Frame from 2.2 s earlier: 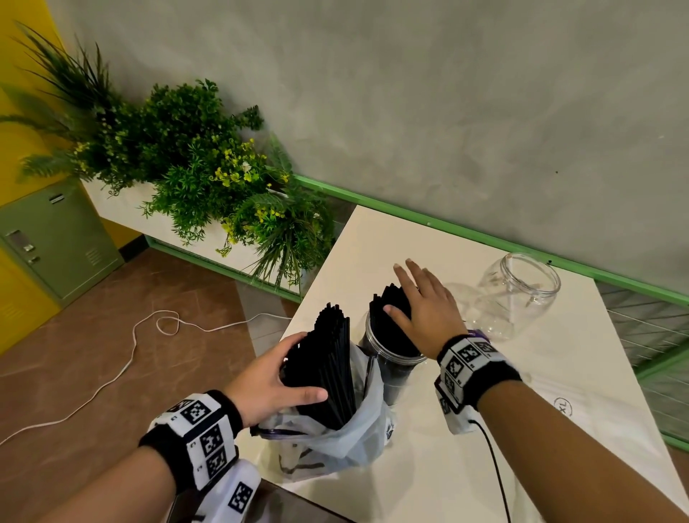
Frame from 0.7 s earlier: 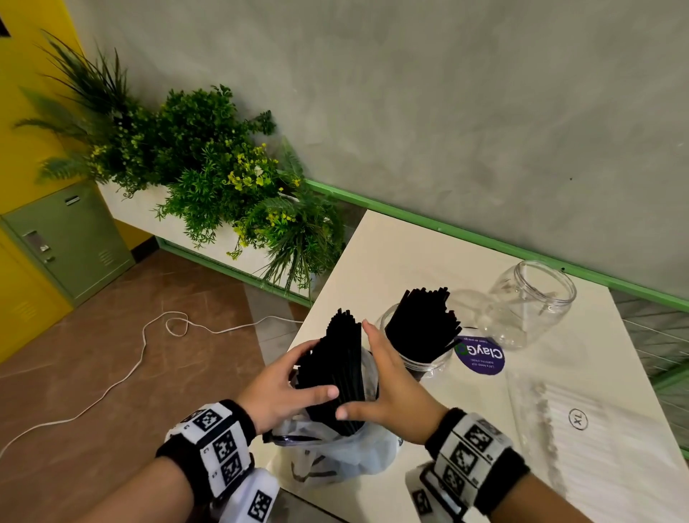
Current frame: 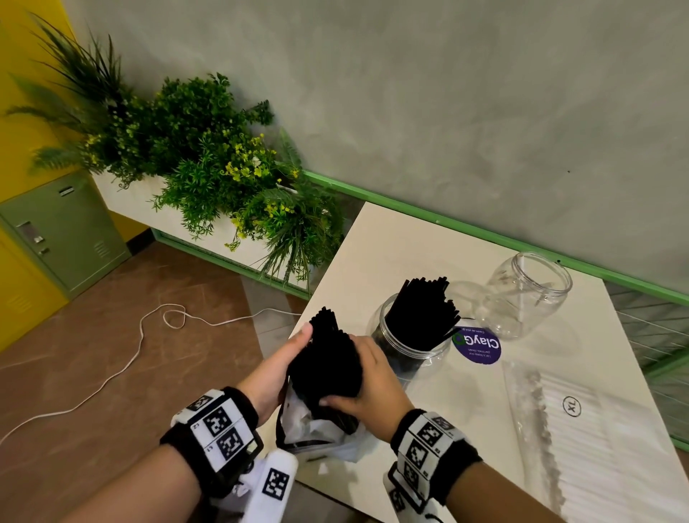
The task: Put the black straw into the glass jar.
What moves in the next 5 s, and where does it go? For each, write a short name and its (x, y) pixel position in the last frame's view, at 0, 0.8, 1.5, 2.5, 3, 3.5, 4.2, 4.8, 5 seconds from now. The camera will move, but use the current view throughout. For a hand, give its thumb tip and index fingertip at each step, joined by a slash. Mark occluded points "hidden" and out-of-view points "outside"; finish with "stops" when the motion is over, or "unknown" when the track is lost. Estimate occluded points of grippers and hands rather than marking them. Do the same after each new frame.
handful of black straws: hidden hidden (384, 372) (475, 275) (447, 297) (414, 310) (444, 310) hidden hidden
left hand: (314, 324)/(332, 338) (351, 360)/(336, 329) (351, 356)/(338, 327) (347, 354)/(337, 327) stops
right hand: (317, 400)/(337, 338) (323, 382)/(338, 354) (373, 359)/(379, 336) (517, 236)/(549, 213) (465, 273)/(479, 251) (398, 294)/(394, 283) (446, 294)/(456, 280) (438, 316)/(435, 299) (390, 334)/(407, 306)

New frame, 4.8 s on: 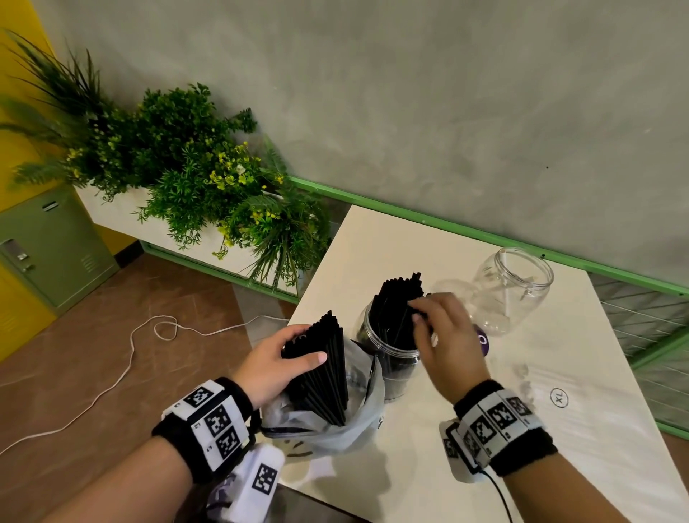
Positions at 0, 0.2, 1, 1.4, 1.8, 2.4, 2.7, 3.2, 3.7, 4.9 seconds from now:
right hand: (419, 315)/(415, 298) (374, 335)/(390, 306) (432, 319)/(420, 294) (423, 291)/(413, 274) (364, 310)/(370, 283) (382, 324)/(385, 297) (396, 310)/(398, 309) (428, 319)/(441, 294) (386, 304)/(398, 263) (375, 286)/(383, 288)

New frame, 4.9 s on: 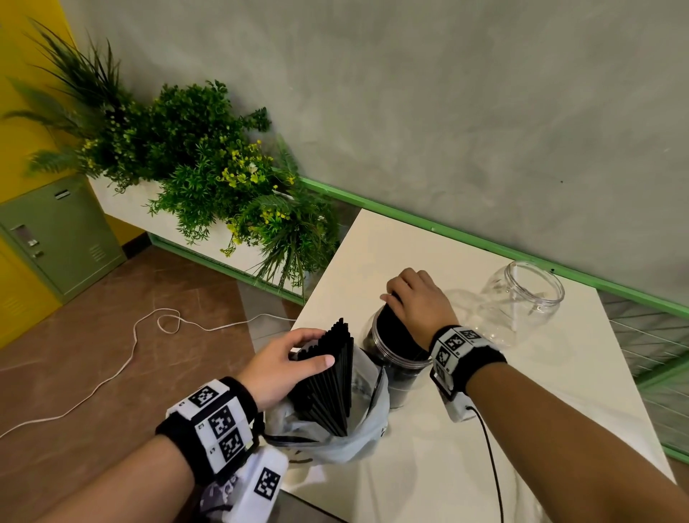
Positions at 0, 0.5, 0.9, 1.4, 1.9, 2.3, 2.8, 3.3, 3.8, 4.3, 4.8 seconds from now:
handful of black straws: hidden hidden hidden hidden hidden hidden hidden hidden (384, 386) (422, 336) (456, 321)
left hand: (331, 357)/(331, 333) (332, 357)/(332, 334) (330, 356)/(330, 333) (331, 357)/(331, 334) (331, 358)/(332, 334) (328, 355)/(328, 332) (341, 361)/(333, 336) (341, 369)/(337, 344) stops
right hand: (385, 295)/(392, 297) (398, 289)/(401, 277) (399, 318)/(396, 282) (391, 296)/(399, 288) (389, 295)/(398, 273) (416, 296)/(423, 273) (310, 433)/(337, 376) (320, 402)/(336, 367) (372, 356)/(371, 354) (428, 294)/(433, 285) (471, 267)/(477, 258)

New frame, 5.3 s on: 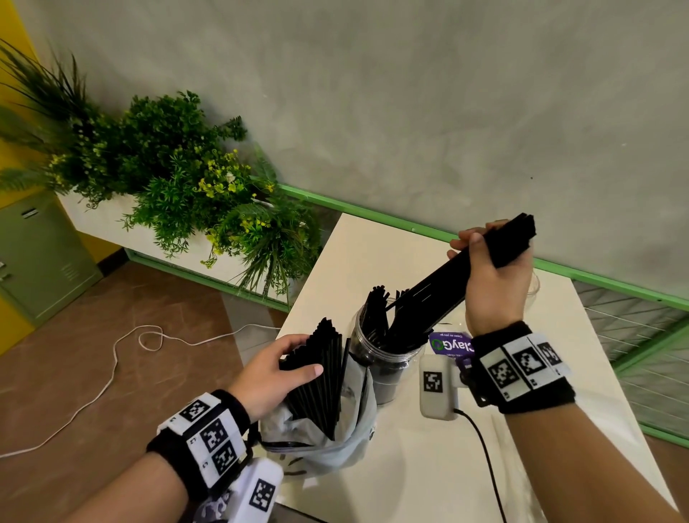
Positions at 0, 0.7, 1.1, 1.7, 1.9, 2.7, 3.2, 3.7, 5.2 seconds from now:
handful of black straws: (458, 280) (422, 293) (410, 300) (421, 311) (421, 323) hidden hidden hidden hidden
left hand: (324, 371)/(318, 341) (323, 367)/(316, 342) (323, 366)/(321, 341) (320, 366)/(319, 342) (320, 366)/(319, 342) (318, 366)/(317, 343) (322, 368)/(318, 342) (318, 365)/(314, 338) (311, 364)/(310, 339)
right hand: (477, 238)/(489, 230) (423, 267)/(426, 253) (392, 282)/(405, 275) (425, 287)/(442, 261) (425, 300)/(431, 274) (405, 325)/(416, 284) (359, 330)/(357, 285) (388, 293)/(387, 279) (337, 366)/(348, 318)

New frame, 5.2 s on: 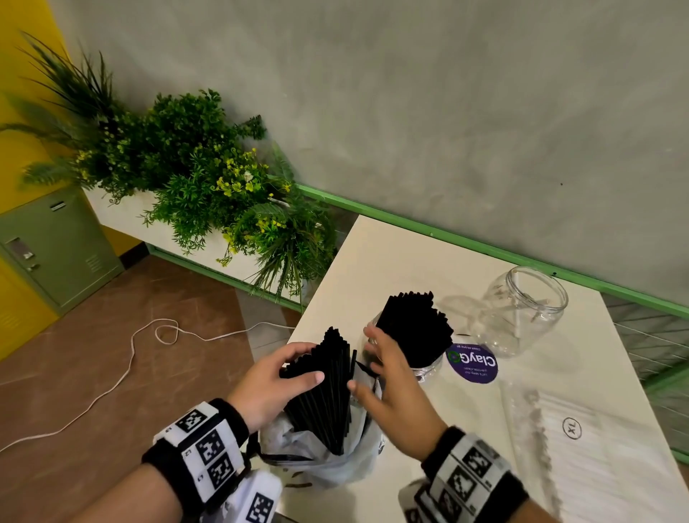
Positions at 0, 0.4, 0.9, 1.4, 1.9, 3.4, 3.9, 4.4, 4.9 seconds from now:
handful of black straws: hidden hidden hidden (360, 393) (366, 401) (415, 348) (459, 320) (464, 308) (421, 325)
left hand: (322, 377)/(321, 349) (323, 382)/(321, 350) (337, 387)/(331, 353) (336, 381)/(332, 353) (330, 380)/(334, 356) (330, 382)/(338, 357) (326, 380)/(334, 355) stops
right hand: (349, 381)/(362, 329) (328, 388)/(336, 337) (336, 390)/(353, 348) (337, 377)/(353, 370) (347, 393)/(357, 376) (421, 316)/(443, 269) (486, 279)/(532, 232) (477, 291)/(520, 256) (409, 313)/(415, 299)

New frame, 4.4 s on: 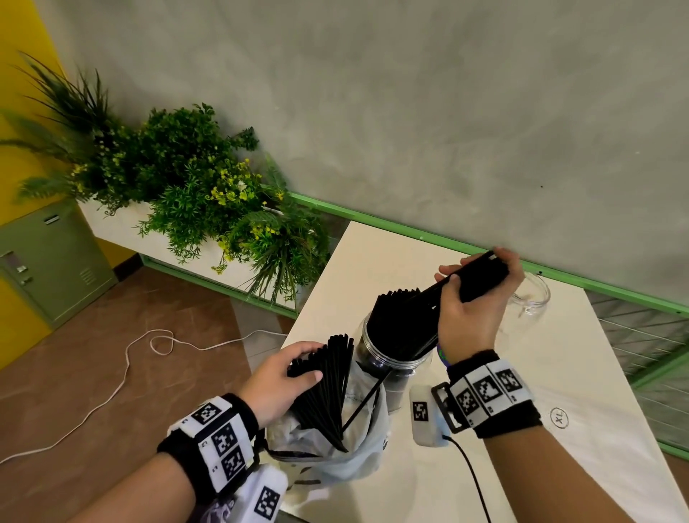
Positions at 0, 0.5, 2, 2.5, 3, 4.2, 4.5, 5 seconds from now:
handful of black straws: (447, 299) (409, 319) hidden hidden hidden hidden hidden hidden
right hand: (458, 283)/(494, 248) (397, 307)/(402, 294) (433, 311)/(423, 288) (424, 282)/(419, 262) (391, 315)/(407, 293) (415, 330)/(411, 303) (397, 295)/(393, 271) (401, 313)/(397, 305)

